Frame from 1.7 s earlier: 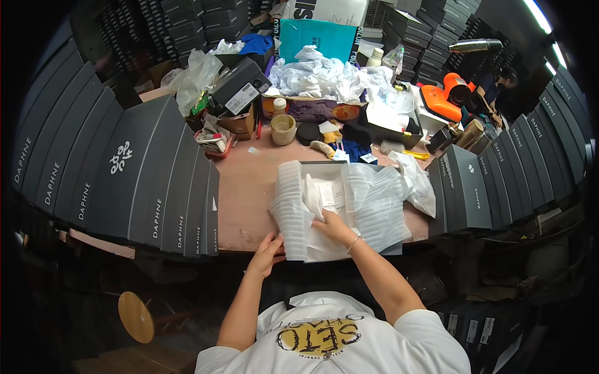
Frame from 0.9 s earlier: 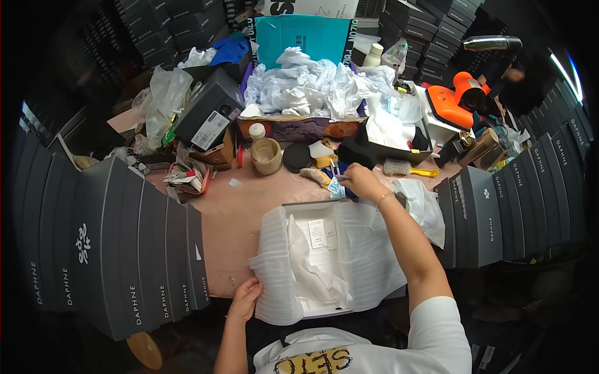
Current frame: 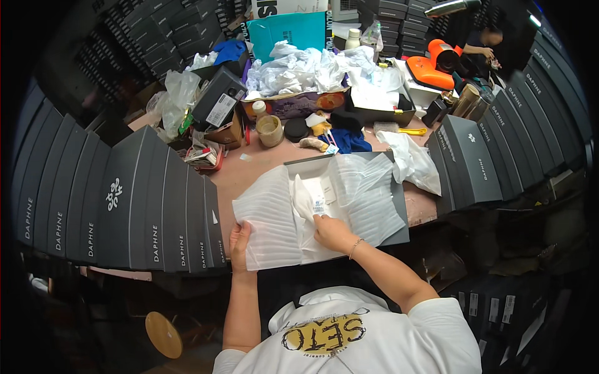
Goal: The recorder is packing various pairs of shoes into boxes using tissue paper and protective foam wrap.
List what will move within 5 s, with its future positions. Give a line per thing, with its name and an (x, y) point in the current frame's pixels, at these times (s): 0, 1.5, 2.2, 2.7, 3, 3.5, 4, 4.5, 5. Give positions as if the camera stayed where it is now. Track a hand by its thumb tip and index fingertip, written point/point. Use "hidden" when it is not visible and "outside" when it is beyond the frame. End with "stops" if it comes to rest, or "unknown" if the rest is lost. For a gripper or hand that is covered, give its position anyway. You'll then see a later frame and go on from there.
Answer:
grey shoebox base: (315, 209) (315, 209) (315, 209) (315, 209) (315, 209) (315, 209) (286, 220) (313, 222) (447, 162)
grey shoebox lid with white logo: (393, 208) (393, 208) (393, 208) (393, 208) (388, 193) (373, 211) (320, 210) (312, 212) (478, 152)
white ribbed foam sheet: (326, 211) (354, 211) (351, 202) (351, 203) (352, 205) (331, 207) (282, 213) hidden hidden
shoe wrapped in white bag: (413, 162) (429, 151) (289, 221) (315, 196) (310, 196) (310, 196) hidden hidden hidden
left hand: (249, 224)/(254, 218) (349, 218)/(333, 173) (260, 200)/(262, 191) (308, 218)/(305, 203) (387, 250)/(389, 231) (328, 232)/(318, 218) (267, 214)/(275, 209) (281, 219)/(289, 219) (406, 247)/(409, 205)
right hand: (314, 233)/(316, 222) (440, 140)/(436, 132) (317, 263)/(322, 215) (344, 221)/(349, 201) (400, 224)/(398, 226) (402, 217)/(402, 208) (353, 212)/(349, 209) (332, 216)/(333, 213) (501, 167)/(495, 159)

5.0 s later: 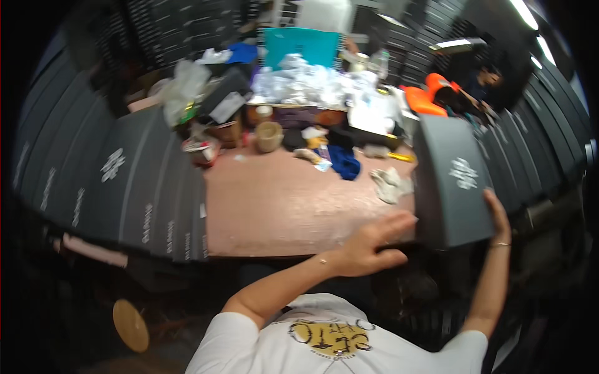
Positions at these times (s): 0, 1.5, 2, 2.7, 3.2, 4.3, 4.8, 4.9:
grey shoebox base: (431, 185) (456, 188) stops
grey shoebox lid with white logo: (461, 178) (479, 182) stops
grey shoebox base: (154, 182) (315, 259) (307, 218) stops
grey shoebox lid with white logo: (114, 166) (301, 202) (244, 236) stops
white ribbed foam sheet: hidden hidden (314, 210) (318, 214) (319, 220) (314, 211) (343, 208) (340, 209)
white shoe dust bag: hidden hidden (315, 202) (297, 175) (332, 161) (370, 205) stops
left hand: (391, 253)/(396, 216) (256, 235)/(253, 223) (270, 246)/(264, 227) (331, 263)/(323, 242) (326, 261)/(318, 247) (282, 249)/(262, 223) (291, 231)/(286, 222) (292, 244)/(280, 221)
right hand: (481, 194)/(475, 187) (330, 214)/(322, 214) (347, 223)/(347, 215) (312, 193)/(311, 173) (330, 178)/(332, 168) (359, 213)/(356, 205) (313, 232)/(324, 201) (308, 228)/(321, 197)

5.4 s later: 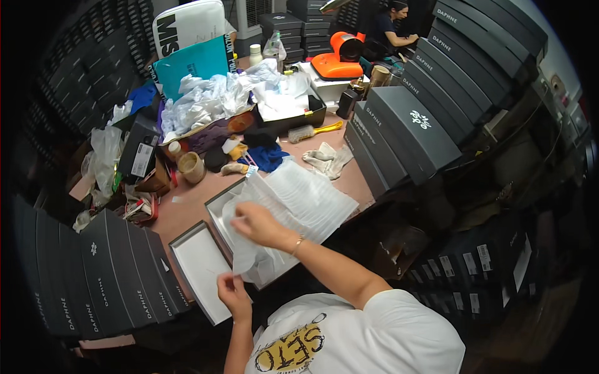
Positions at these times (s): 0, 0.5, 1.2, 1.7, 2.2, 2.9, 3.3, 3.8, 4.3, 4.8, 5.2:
grey shoebox base: (251, 229) (251, 229) (252, 231) (223, 239) (223, 239) (223, 239) (223, 239) (223, 239) (223, 239) (223, 239) (229, 240)
white ribbed foam sheet: (288, 213) (251, 234) (264, 222) (248, 224) stops
white shoe dust bag: hidden (231, 240) (231, 240) (206, 260) (212, 275) (172, 271) stops
white shoe dust bag: (307, 194) (307, 194) (307, 194) (307, 194) (307, 194) (307, 194) (307, 194) (307, 194) (307, 194) (311, 188) (281, 174)
black mule with leopard strap: hidden hidden hidden hidden hidden (240, 237) (226, 280) (210, 276) (229, 265) (167, 286) (159, 257)
left hand: (245, 276)/(242, 275) (238, 253)/(222, 244) (222, 233)/(216, 226) (196, 245)/(194, 233) (180, 264)/(193, 248) (215, 256)/(243, 247) (229, 259)/(261, 250) (219, 257)/(239, 243) (225, 265)/(237, 255) (208, 277)/(207, 274) (245, 264)/(221, 241)
right hand: (233, 227)/(239, 222) (257, 230)/(255, 205) (281, 225)/(279, 202) (257, 252)/(231, 244) (271, 240)/(256, 218) (300, 183)/(285, 178) (246, 246)/(238, 212) (245, 299)/(235, 284) (272, 227)/(255, 241) (322, 202)/(321, 178) (309, 210)/(305, 192)

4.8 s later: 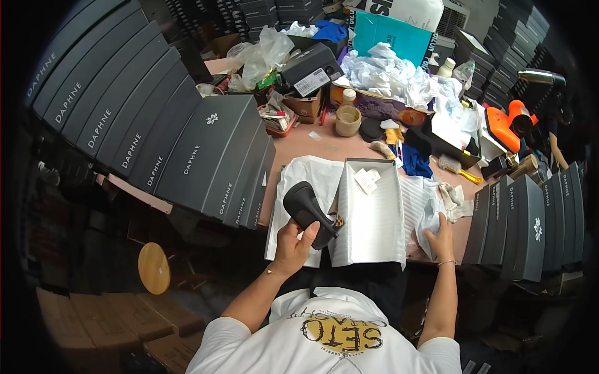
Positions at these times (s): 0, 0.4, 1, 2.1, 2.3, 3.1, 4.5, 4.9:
white shoe dust bag: (430, 214) (437, 190) (344, 256) (343, 270) (354, 169) (388, 201) stops
black mule with leopard strap: (311, 214) (309, 180) stops
black mule with leopard strap: hidden hidden hidden (415, 247) (447, 203) (356, 229) (306, 215) (307, 216)
left hand: (317, 224)/(314, 220) (355, 238)/(345, 202) (309, 252)/(325, 245) (294, 263)/(301, 260) (356, 213)/(351, 205) (339, 216)/(362, 222) (296, 221)/(309, 198) (298, 228)/(313, 202)
right hand: (427, 232)/(440, 213) (432, 233)/(438, 217) (368, 261)/(365, 242) (448, 228)/(435, 232) (486, 214)/(479, 209) (356, 249)/(364, 223) (346, 260)/(351, 242) (329, 272)/(333, 256)

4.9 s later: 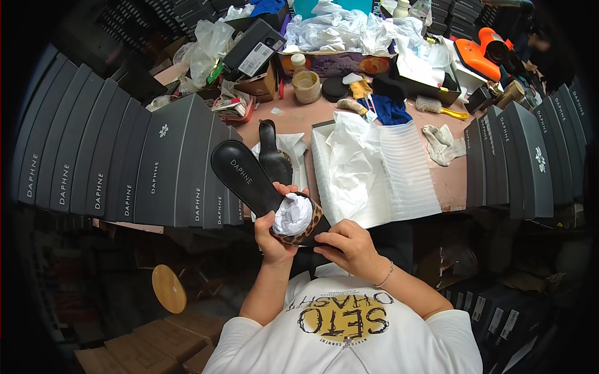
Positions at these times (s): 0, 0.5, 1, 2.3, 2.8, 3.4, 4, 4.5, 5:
black mule with leopard strap: (277, 200) (271, 198) (306, 274) (306, 281) (309, 280) (307, 272) (323, 237) (323, 247) (324, 247)
left hand: (269, 215)/(279, 183) (262, 213)/(271, 179) (317, 244)/(326, 221) (320, 259)/(319, 249) (326, 265)/(323, 251) (319, 246)/(317, 240) (295, 206)/(292, 192) (298, 218)/(299, 210) (301, 215)/(303, 209)
right hand: (320, 252)/(317, 234) (325, 233)/(331, 210) (337, 220)/(335, 239) (332, 235)/(328, 237) (333, 255)/(333, 241) (342, 225)/(330, 229) (321, 227)/(318, 197) (321, 238)/(317, 212) (324, 238)/(321, 210)

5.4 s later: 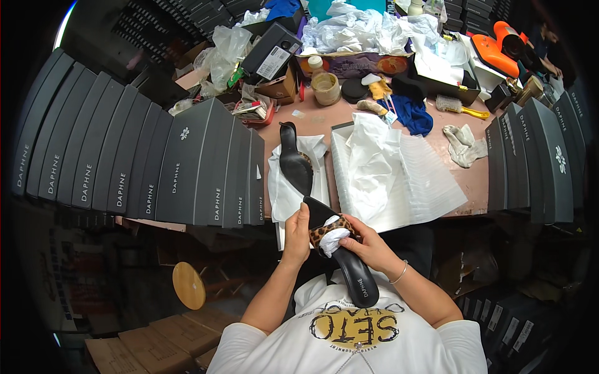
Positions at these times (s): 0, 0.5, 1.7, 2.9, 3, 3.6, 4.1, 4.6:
black mule with leopard strap: (342, 250) (343, 252) (343, 251) (357, 250) (359, 250) (360, 245) (348, 238) (364, 160)
left hand: (310, 211)/(316, 214) (324, 221)/(326, 214) (324, 216)/(326, 212) (340, 229)/(346, 202) (342, 229)/(348, 204) (338, 206)/(350, 201) (324, 220)/(332, 209) (342, 147)/(341, 131)
right hand: (340, 240)/(338, 217) (343, 242)/(342, 219) (344, 241)/(344, 217) (342, 217)/(349, 208) (344, 207)/(350, 207) (356, 245)/(358, 222) (338, 223)/(342, 202) (375, 222)/(380, 177)

